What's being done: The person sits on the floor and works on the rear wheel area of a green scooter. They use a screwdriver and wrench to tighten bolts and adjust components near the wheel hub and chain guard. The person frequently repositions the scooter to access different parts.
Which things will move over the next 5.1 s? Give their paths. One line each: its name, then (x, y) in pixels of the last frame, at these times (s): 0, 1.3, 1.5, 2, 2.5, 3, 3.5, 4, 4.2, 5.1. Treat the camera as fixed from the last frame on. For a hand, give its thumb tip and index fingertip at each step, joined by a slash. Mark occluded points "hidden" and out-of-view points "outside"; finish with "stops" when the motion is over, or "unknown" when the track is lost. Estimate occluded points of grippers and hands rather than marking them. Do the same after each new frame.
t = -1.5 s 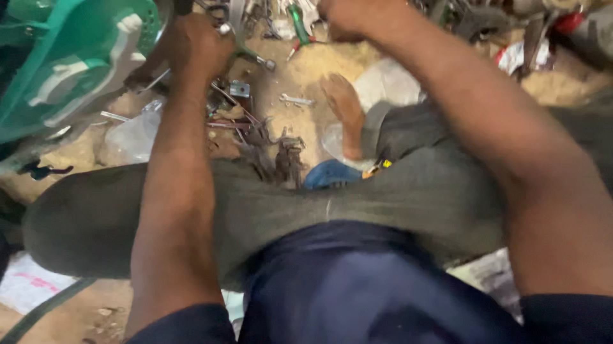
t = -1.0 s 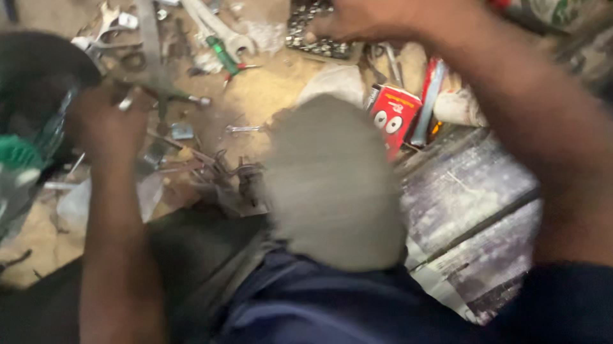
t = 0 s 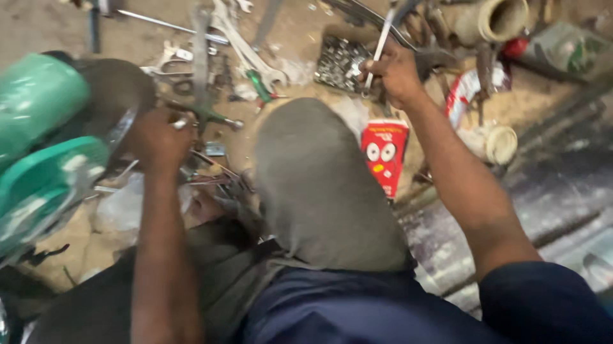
green bubble-wrapped bike with chain guard: (53, 148) (160, 120) (159, 121) (101, 130) (95, 122) (81, 115) (74, 109) (78, 108) (68, 109) (18, 183)
long silver ring wrench: (381, 43) (112, 157) (52, 182) stops
green-handled screwdriver: (253, 76) (253, 76) (253, 76) (253, 76) (270, 91) (231, 149) stops
large silver open-end spanner: (247, 50) (247, 50) (247, 50) (243, 27) (224, 114) stops
left hand: (189, 116)/(176, 113) (94, 132)/(89, 134) (101, 136)/(102, 137) (107, 140)/(115, 137) (109, 130)/(103, 132) (42, 149)/(47, 132) (14, 146)/(17, 120) (43, 136)/(45, 122) (42, 135)/(47, 123) (26, 216)/(15, 195)
right hand: (367, 63)/(367, 49) (268, 57)/(265, 39) (259, 92)/(251, 74) (269, 54)/(269, 44) (272, 72)/(273, 62) (199, 49)/(189, 44) (175, 32)/(182, 35) (169, 33)/(174, 24) (163, 48)/(157, 21) (194, 101)/(185, 98)

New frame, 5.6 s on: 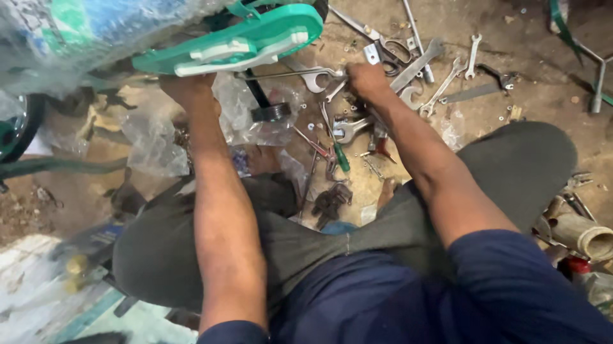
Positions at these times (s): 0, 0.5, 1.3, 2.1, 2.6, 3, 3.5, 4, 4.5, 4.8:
green bubble-wrapped bike with chain guard: (168, 36) (210, 16) (227, 15) (242, 24) (232, 15) (231, 8) (226, 9) (227, 6) (235, 13) (232, 17)
long silver ring wrench: (292, 74) (292, 74) (292, 74) (313, 74) (311, 66) (315, 62) (312, 60) (315, 69) (325, 64) (330, 73)
left hand: (177, 52)/(174, 46) (212, 37)/(207, 29) (239, 42)/(225, 31) (266, 48)/(241, 31) (272, 56)/(264, 40) (281, 56)/(271, 28) (285, 61)/(275, 30) (283, 60)/(271, 27) (285, 62)/(277, 34) (286, 58)/(277, 27)
right hand: (351, 71)/(350, 64) (411, 50)/(410, 50) unknown

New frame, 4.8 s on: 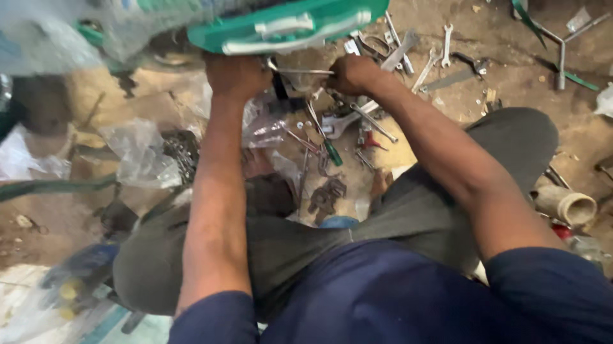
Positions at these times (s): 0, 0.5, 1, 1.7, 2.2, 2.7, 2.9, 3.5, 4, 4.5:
green bubble-wrapped bike with chain guard: (206, 21) (207, 21) (216, 8) (204, 11) (203, 8) (210, 4) (205, 8) (207, 19) (204, 38) (153, 19)
long silver ring wrench: (308, 72) (305, 65) (300, 57) (302, 70) (301, 62) (306, 58) (306, 79) (304, 75) (310, 76) (302, 97)
green-handled screwdriver: (327, 141) (327, 141) (327, 141) (327, 141) (327, 141) (327, 141) (327, 141) (327, 141) (327, 141) (307, 136)
left hand: (265, 60)/(252, 29) (265, 64)/(254, 32) (265, 64)/(256, 40) (268, 67)/(257, 40) (268, 69)/(258, 39) (270, 68)/(261, 41) (267, 70)/(258, 37) (269, 72)/(260, 43) (282, 94)/(270, 74) (273, 24)/outside
right hand: (326, 80)/(336, 76) (332, 60)/(340, 56) (327, 55)/(324, 47) (323, 75)/(329, 67) (317, 68)/(331, 55) (319, 67)/(332, 53) (318, 78)/(335, 74) (316, 77)/(330, 67) (324, 83)/(338, 79) (312, 150)/(317, 149)

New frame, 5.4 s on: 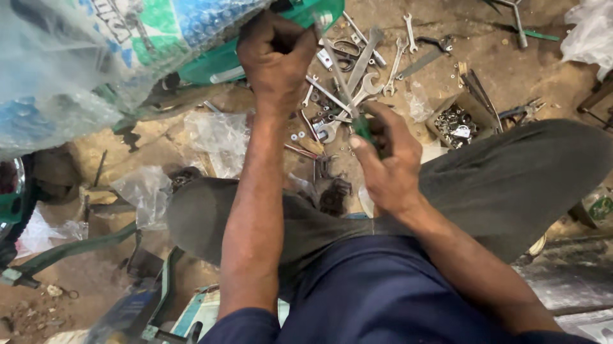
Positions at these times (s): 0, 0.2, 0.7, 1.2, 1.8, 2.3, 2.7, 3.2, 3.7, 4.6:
green-handled screwdriver: (355, 115) (355, 117) (356, 114) (355, 114) (355, 113) (360, 107) (362, 101) (357, 108) stops
left hand: (312, 27)/(299, 37) (309, 28)/(301, 38) (310, 18)/(300, 32) (311, 21)/(301, 32) (319, 17)/(303, 33) (309, 19)/(301, 32) (309, 19)/(302, 33) (309, 20)/(301, 33) (303, 25)/(296, 34) (305, 19)/(296, 30)
right hand: (357, 141)/(368, 113) (350, 139)/(364, 114) (350, 136)/(363, 115) (357, 125)/(349, 117) (360, 125)/(355, 115) (354, 131)/(360, 106) (357, 129)/(362, 103) (355, 125)/(356, 105) stops

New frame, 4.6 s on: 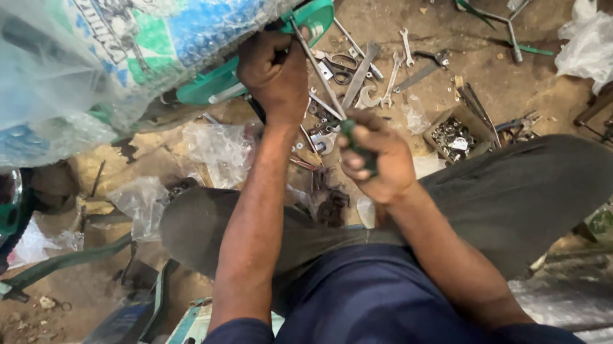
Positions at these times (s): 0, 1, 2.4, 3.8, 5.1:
green bubble-wrapped bike with chain guard: (158, 62) (159, 54) (138, 65) (143, 78) (141, 77)
green-handled screwdriver: (345, 120) (345, 119) (300, 138) (252, 146) (248, 146)
left hand: (299, 34)/(290, 44) (299, 48)/(281, 68) (215, 80)/(181, 69) (205, 64)/(198, 73) (209, 63)/(197, 63)
right hand: (348, 132)/(345, 117) (355, 126)/(350, 117) (307, 147)/(300, 130) (264, 144)/(253, 143) (257, 143)/(246, 146)

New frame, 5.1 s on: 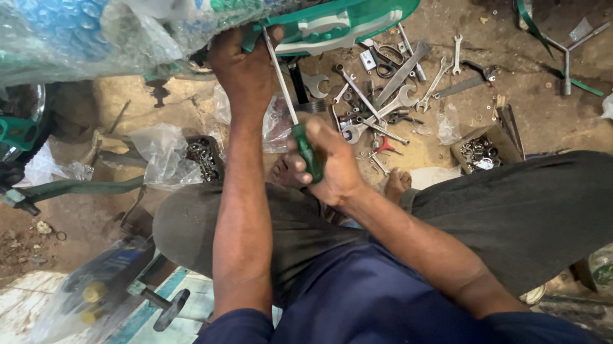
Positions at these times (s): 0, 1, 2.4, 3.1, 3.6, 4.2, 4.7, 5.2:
green bubble-wrapped bike with chain guard: (206, 27) (206, 25) (194, 23) (194, 19) (193, 20) (193, 22) (197, 20) (201, 19)
green-handled screwdriver: (296, 125) (297, 124) (298, 119) (296, 118) (296, 117) (294, 118) (294, 116) (302, 110)
left hand: (278, 29)/(265, 25) (282, 30)/(270, 25) (276, 25)/(261, 27) (275, 28)/(261, 32) (277, 25)/(266, 24) (281, 25)/(269, 25) (283, 24)/(271, 25) (290, 27)/(275, 26)
right hand: (307, 124)/(292, 125) (302, 125)/(294, 123) (314, 109)/(290, 112) (301, 120)/(293, 115) (297, 120)/(290, 104) (293, 122)/(290, 107) (301, 115)/(292, 101) (300, 115)/(296, 109)

